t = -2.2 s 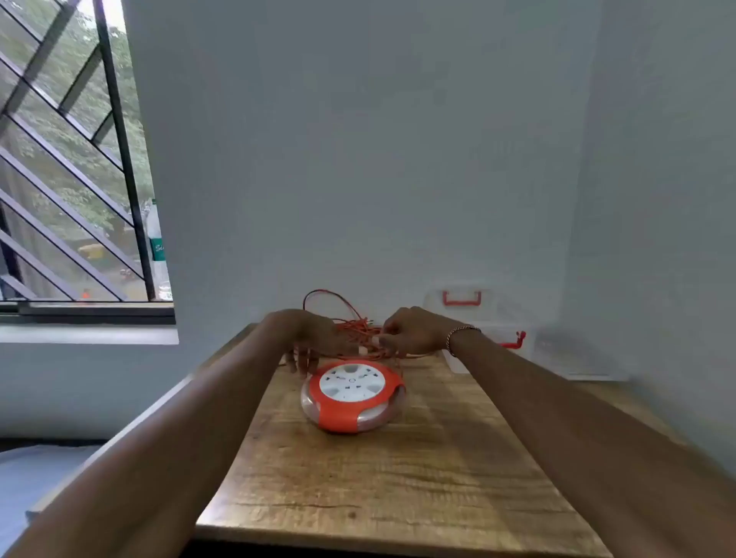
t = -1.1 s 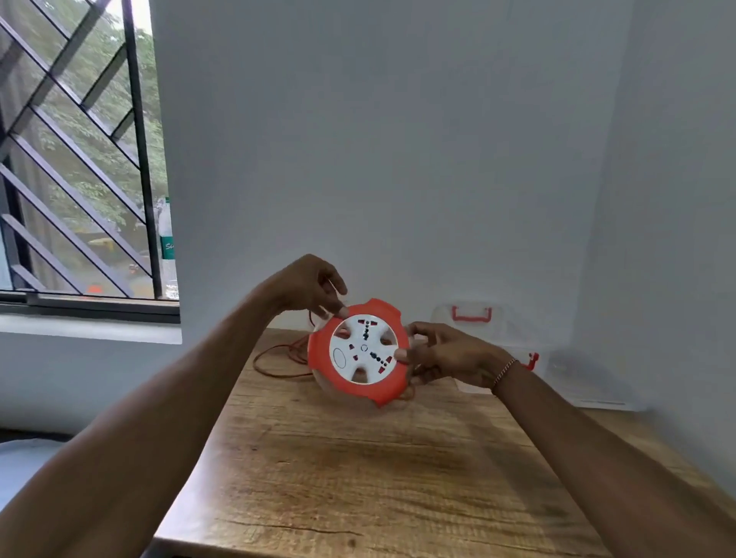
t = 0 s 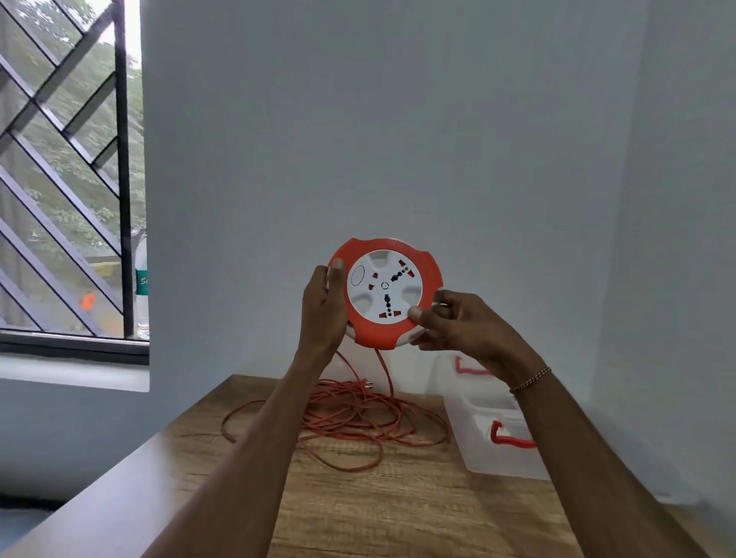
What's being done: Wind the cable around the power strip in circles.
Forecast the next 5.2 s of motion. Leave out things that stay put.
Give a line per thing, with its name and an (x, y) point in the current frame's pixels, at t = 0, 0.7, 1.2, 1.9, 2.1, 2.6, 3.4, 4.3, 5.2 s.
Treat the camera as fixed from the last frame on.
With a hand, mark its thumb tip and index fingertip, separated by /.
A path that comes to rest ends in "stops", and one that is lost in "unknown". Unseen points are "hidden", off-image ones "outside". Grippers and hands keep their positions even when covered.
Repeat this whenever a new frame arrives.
orange and white power strip reel with cable: (384, 290) (396, 294) (404, 298) (406, 291) (408, 294) stops
left hand: (335, 262)/(346, 278) (352, 262)/(360, 272) (365, 265)/(369, 278) (357, 262)/(367, 275) (356, 261)/(363, 271) (357, 259)/(365, 276) stops
right hand: (411, 309)/(413, 300) (418, 332)/(391, 301) (406, 337)/(391, 288) (430, 276)/(462, 250) (438, 275)/(454, 259) (428, 286)/(416, 265) (393, 313)/(406, 266) (414, 334)/(392, 296) (419, 344)/(393, 306)

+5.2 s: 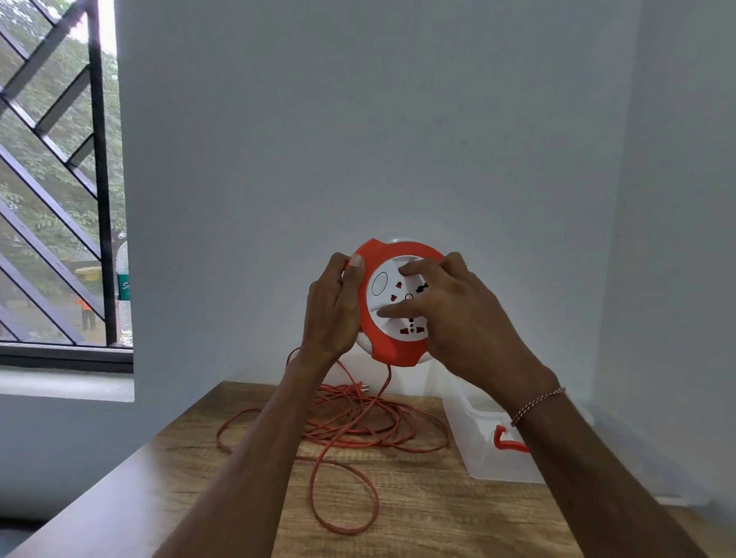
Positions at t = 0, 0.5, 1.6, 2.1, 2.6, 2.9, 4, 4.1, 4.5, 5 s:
right hand: (416, 348)/(388, 308) (388, 315)/(407, 265) (398, 325)/(400, 276) (419, 311)/(411, 291) (406, 336)/(394, 284) (386, 308)/(417, 266) (397, 317)/(406, 264) (388, 306)/(415, 258) (418, 308)/(410, 292) (407, 334)/(394, 284)

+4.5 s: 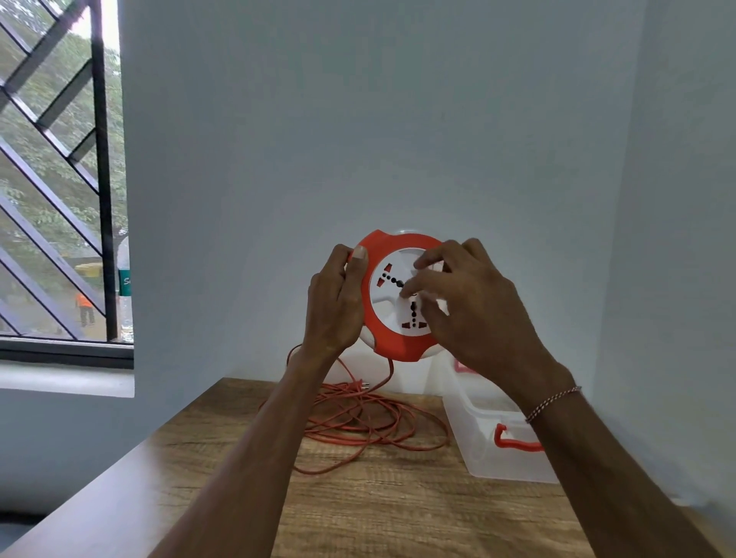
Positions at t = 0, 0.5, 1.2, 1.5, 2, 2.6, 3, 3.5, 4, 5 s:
right hand: (420, 302)/(412, 286) (408, 328)/(396, 278) (416, 334)/(392, 300) (409, 351)/(389, 301) (389, 306)/(413, 262) (410, 347)/(390, 306) (400, 335)/(396, 283) (393, 301)/(413, 266) (410, 341)/(389, 292) (410, 344)/(389, 296)

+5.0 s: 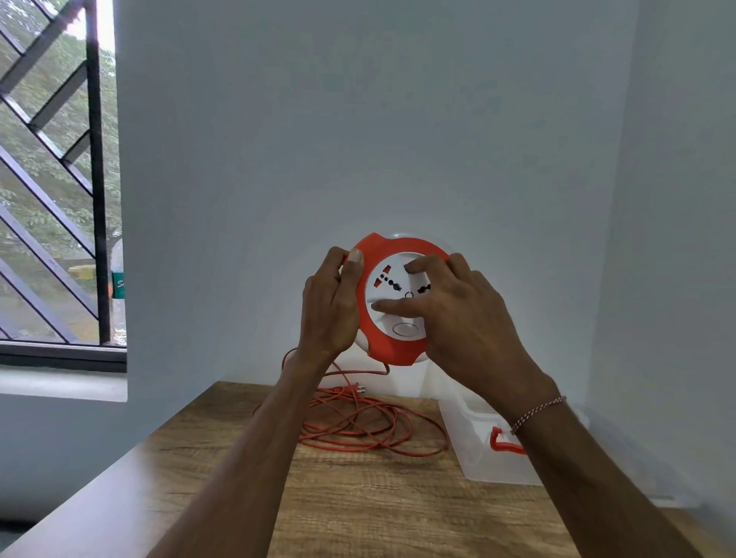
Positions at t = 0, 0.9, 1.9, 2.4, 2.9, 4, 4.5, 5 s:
right hand: (406, 348)/(385, 299) (409, 346)/(394, 306) (390, 304)/(408, 266) (406, 346)/(389, 302) (386, 306)/(408, 260) (398, 303)/(408, 270) (409, 348)/(392, 298) (390, 309)/(404, 264)

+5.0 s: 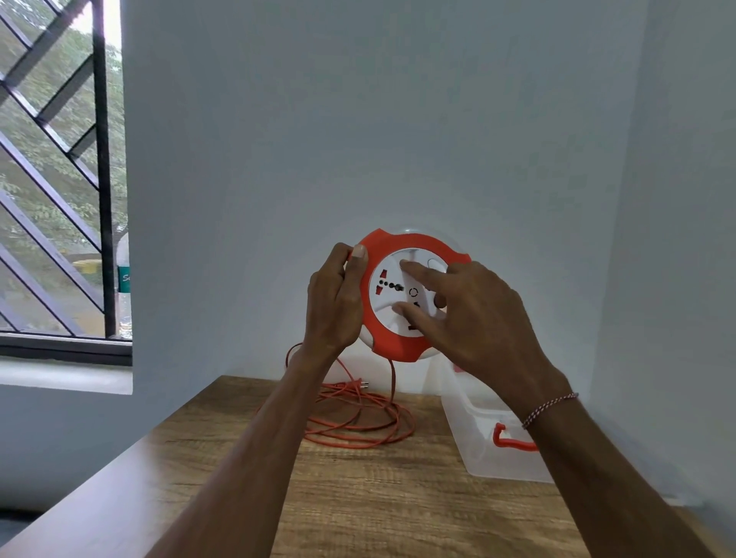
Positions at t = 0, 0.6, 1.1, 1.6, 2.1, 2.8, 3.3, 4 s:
right hand: (395, 304)/(409, 260) (415, 348)/(395, 302) (390, 308)/(413, 261) (413, 342)/(392, 306) (408, 331)/(397, 278) (414, 348)/(395, 310) (404, 318)/(403, 268) (416, 323)/(397, 296)

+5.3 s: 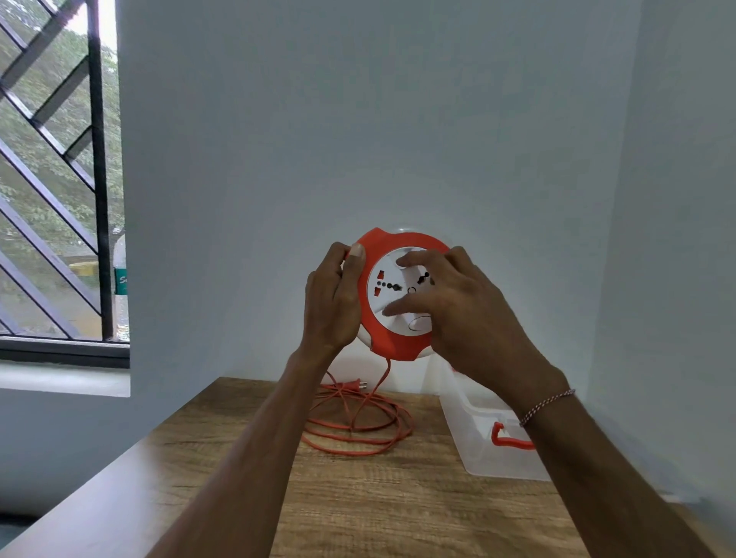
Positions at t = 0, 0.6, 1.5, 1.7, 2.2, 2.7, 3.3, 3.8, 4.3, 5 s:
right hand: (413, 341)/(396, 309) (400, 319)/(402, 265) (413, 348)/(393, 303) (408, 328)/(397, 277) (399, 298)/(419, 262) (412, 351)/(391, 299) (414, 296)/(420, 269) (411, 344)/(387, 295) (390, 308)/(411, 259) (416, 355)/(392, 308)

